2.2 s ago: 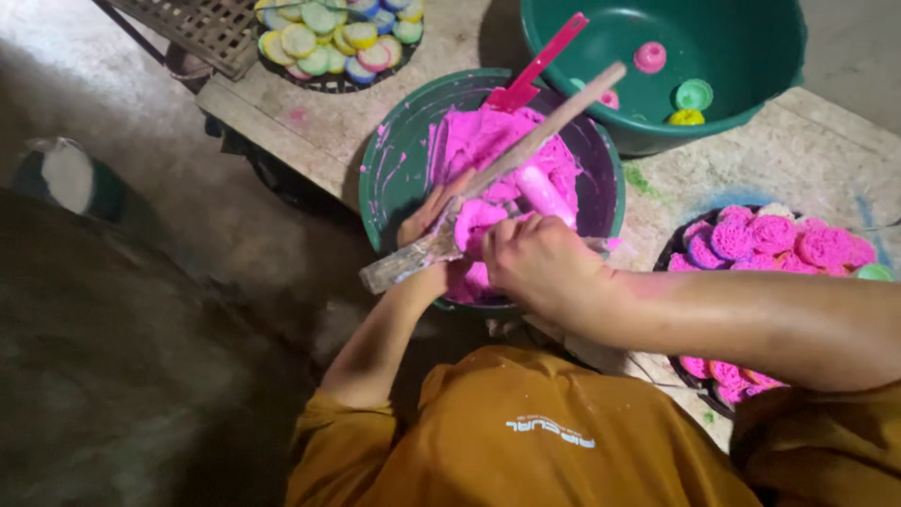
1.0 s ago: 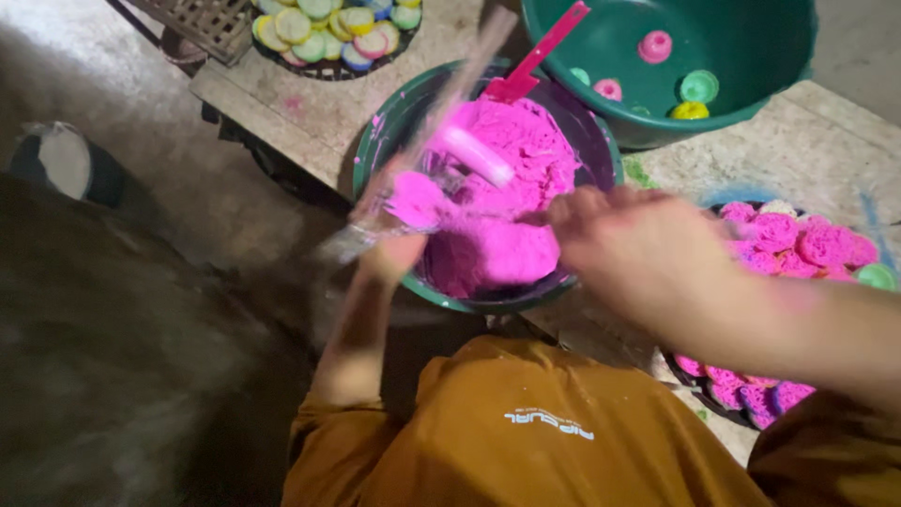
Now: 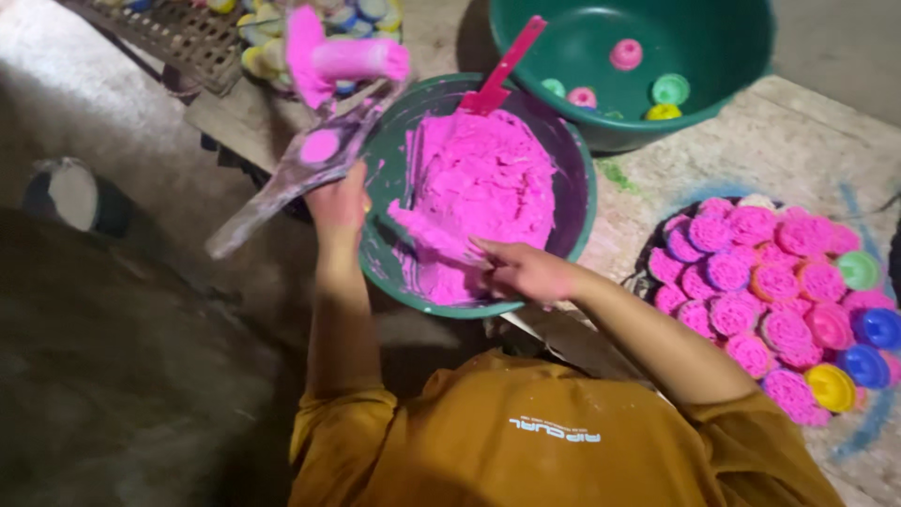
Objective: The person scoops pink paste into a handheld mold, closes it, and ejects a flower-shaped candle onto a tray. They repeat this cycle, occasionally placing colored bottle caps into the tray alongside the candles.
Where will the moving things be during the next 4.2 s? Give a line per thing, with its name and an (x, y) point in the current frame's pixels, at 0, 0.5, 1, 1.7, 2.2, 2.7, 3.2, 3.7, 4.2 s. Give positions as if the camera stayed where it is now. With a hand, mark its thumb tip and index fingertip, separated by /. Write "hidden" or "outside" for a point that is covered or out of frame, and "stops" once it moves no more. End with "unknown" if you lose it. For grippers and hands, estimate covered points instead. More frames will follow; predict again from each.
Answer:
wooden lever press with brass nozzle: (322, 145) (673, 303) (878, 395) outside (875, 364) (877, 362) (881, 356) (875, 357) outside
left hand: (369, 159)/(337, 134) (638, 331)/(660, 303) (891, 442)/outside (826, 255)/(871, 253) (790, 250)/(811, 253) (797, 246)/(822, 249) (797, 235)/(826, 242) (794, 243)/(838, 264) (798, 307)/(799, 308)
right hand: (491, 269)/(471, 230) outside outside outside outside/(897, 451) outside outside outside outside

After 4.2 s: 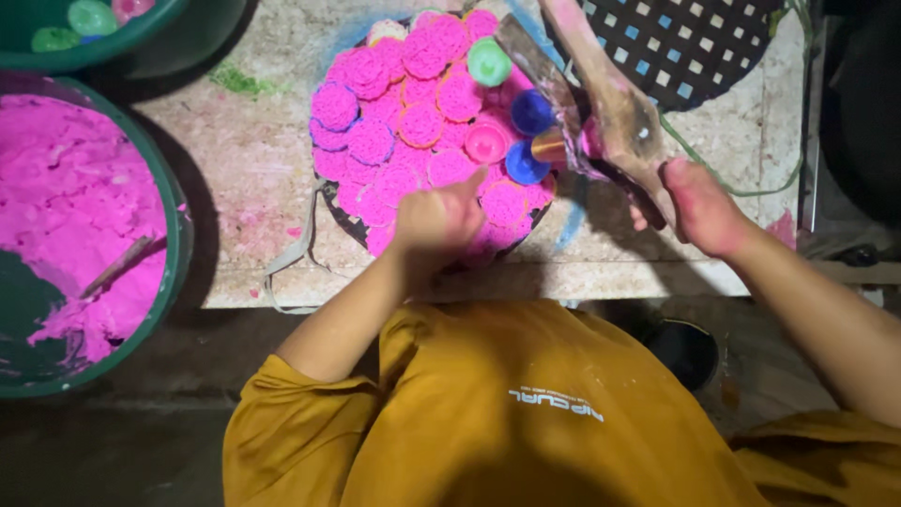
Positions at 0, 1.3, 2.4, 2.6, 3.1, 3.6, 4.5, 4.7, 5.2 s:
wooden lever press with brass nozzle: (598, 134) (533, 92) (535, 67) (539, 61) (568, 35) (399, 447) outside outside outside
paste-covered wooden spatula: (113, 270) (113, 270) (113, 270) (113, 270) (113, 270) (113, 270) (113, 270) (41, 288) (85, 294)
left hand: (470, 160)/(494, 146) (395, 4)/(439, 24) outside (452, 18)/(500, 54) (464, 149)/(472, 72) (397, 388)/(418, 370) outside outside outside
right hand: (670, 160)/(627, 195) (584, 83)/(607, 141) (595, 66)/(604, 108) (605, 79)/(605, 125) (610, 100)/(605, 120) outside/(442, 403) outside (48, 265)/(38, 241) (109, 313)/(83, 292)

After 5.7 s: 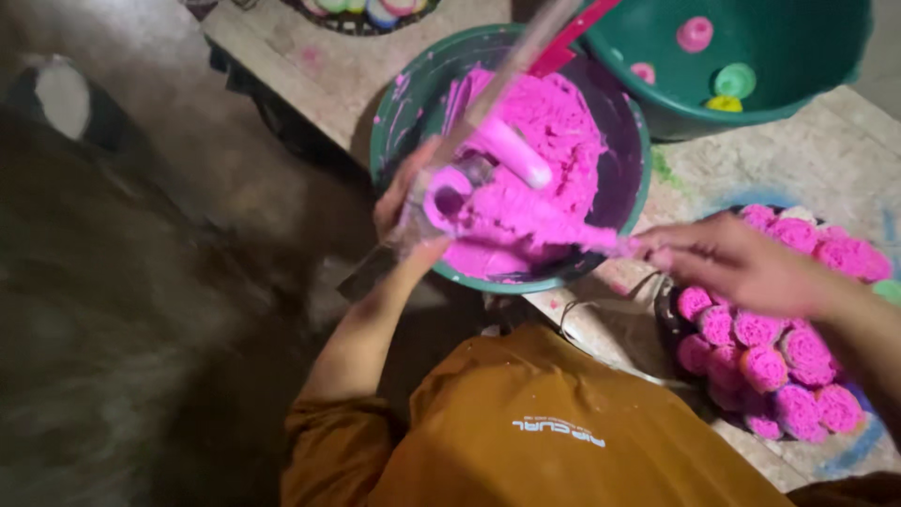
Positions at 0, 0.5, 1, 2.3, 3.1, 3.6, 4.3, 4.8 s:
wooden lever press with brass nozzle: (448, 194) (495, 229) (498, 217) (455, 161) (680, 311) (884, 445) (870, 472) outside
paste-covered wooden spatula: (570, 234) (542, 249) (535, 238) (500, 156) (450, 210) stops
left hand: (443, 184)/(433, 144) (513, 223)/(512, 205) (501, 202)/(498, 170) (465, 154)/(438, 115) (672, 348)/(700, 303) (822, 423)/(842, 394) (844, 471)/(858, 446) (656, 301)/(650, 264)
right hand: (651, 261)/(623, 249) (610, 274)/(588, 243) (601, 262)/(583, 230) (559, 220)/(546, 181) outside outside outside outside/(874, 449)

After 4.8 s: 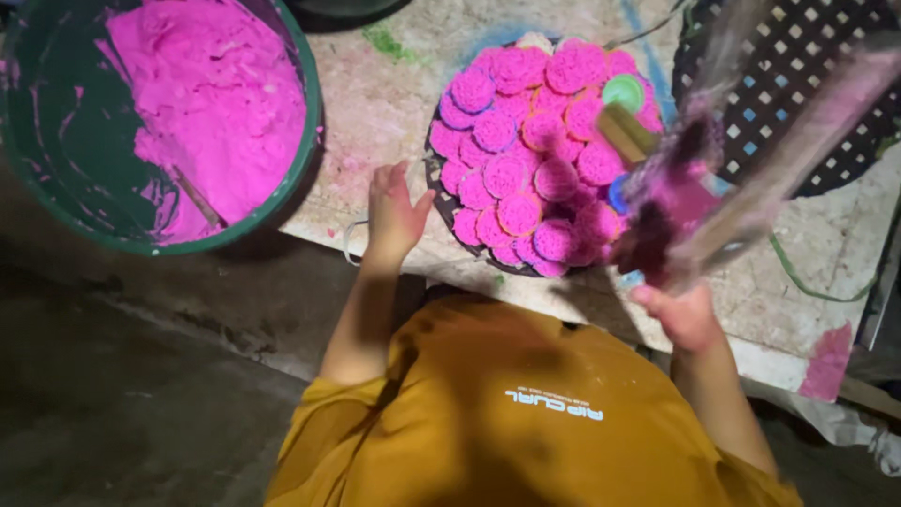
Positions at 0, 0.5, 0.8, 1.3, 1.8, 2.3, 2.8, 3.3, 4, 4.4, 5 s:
wooden lever press with brass nozzle: (683, 197) (793, 223) (805, 224) (772, 257) (727, 185) (411, 244) (367, 246) (469, 230) (596, 226) (566, 217) (568, 214)
round woven tray of pink-filled molds: (538, 155) (535, 163) (541, 152) (526, 140) (531, 136) (531, 136) (542, 146) (535, 175) (525, 164) stops
left hand: (437, 191)/(409, 157) (430, 183)/(422, 149) (425, 165)/(425, 132) (441, 78)/(449, 56) (527, 185)/(547, 102) (429, 202)/(410, 172) (406, 222)/(399, 205) (453, 201)/(462, 184) (476, 124)/(535, 104) (442, 127)/(474, 125) (455, 120)/(486, 123)
right hand: (635, 300)/(627, 248) (704, 290)/(720, 239) (706, 287)/(725, 244) (682, 307)/(703, 276) (631, 262)/(643, 221) (670, 205)/(681, 176) (646, 239)/(650, 242) (618, 284)/(623, 259) (672, 240)/(637, 288) (626, 227)/(629, 278) (625, 230)/(633, 271)

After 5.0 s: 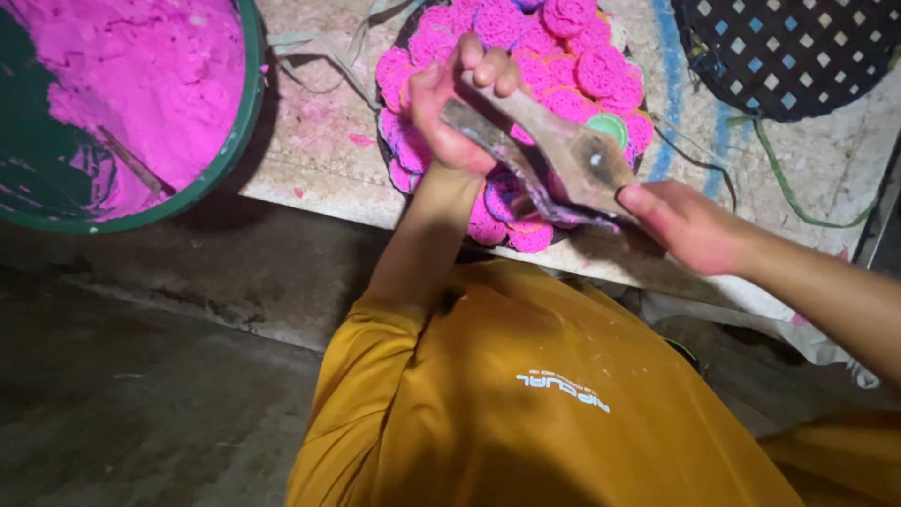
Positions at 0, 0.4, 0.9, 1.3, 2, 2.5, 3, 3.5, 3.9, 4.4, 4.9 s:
wooden lever press with brass nozzle: (563, 175) (560, 169) (577, 150) (589, 160) (629, 192) (608, 169) (609, 164) (608, 161) (617, 158) (660, 171) (733, 229)
left hand: (427, 61)/(465, 64) (420, 43)/(463, 51) (438, 32)/(486, 40) (490, 162)/(511, 151) (506, 44)/(562, 70) (500, 41)/(534, 75) (509, 39)/(540, 74) (508, 34)/(539, 74) (524, 20)/(558, 58) (546, 170)/(549, 132) (576, 224)/(596, 192)
right hand: (627, 191)/(631, 232) (621, 187)/(624, 232) (632, 174)/(641, 217) (663, 192)/(621, 215) (693, 207)/(671, 269) (662, 197)/(660, 234) (664, 191)/(661, 226) (664, 192)/(662, 226) (679, 185)/(672, 219) (714, 214)/(675, 237) (750, 294)/(685, 272)

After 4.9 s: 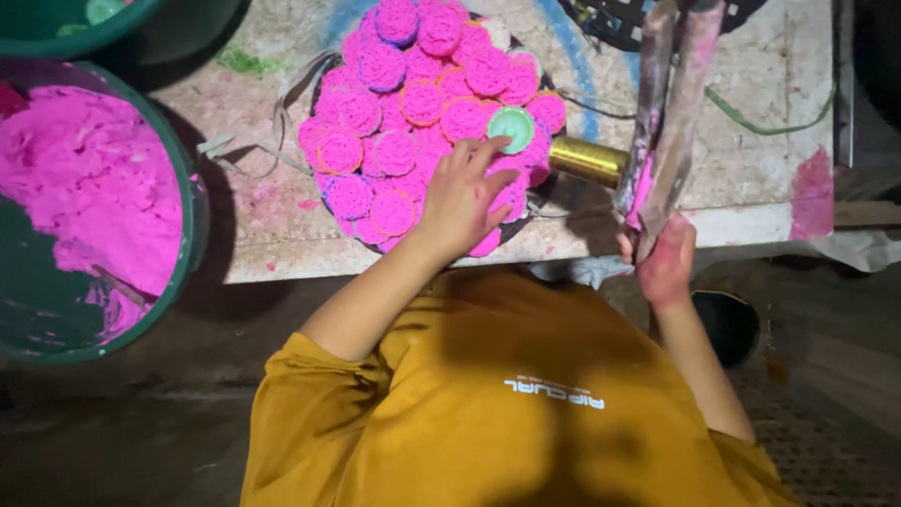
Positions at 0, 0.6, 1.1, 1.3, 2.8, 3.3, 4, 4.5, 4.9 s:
wooden lever press with brass nozzle: (650, 162) (698, 167) (654, 141) (572, 141) (7, 331) outside outside (12, 300) outside
paste-covered wooden spatula: (124, 287) (124, 287) (124, 287) (124, 287) (124, 287) (124, 287) (83, 244) (32, 250) (104, 251)
left hand: (506, 211)/(510, 176) (498, 179)/(493, 179) (450, 195)/(444, 194) (424, 218)/(425, 176) (35, 370)/(61, 341) (34, 373)/(13, 350) outside (31, 275)/(20, 272) (1, 277)/outside
right hand: (685, 217)/(630, 217) (725, 228)/(668, 222) (687, 207)/(638, 210) (594, 210)/(569, 199) outside outside (123, 265)/(129, 242) (61, 245)/(76, 233) (120, 242)/(109, 242)

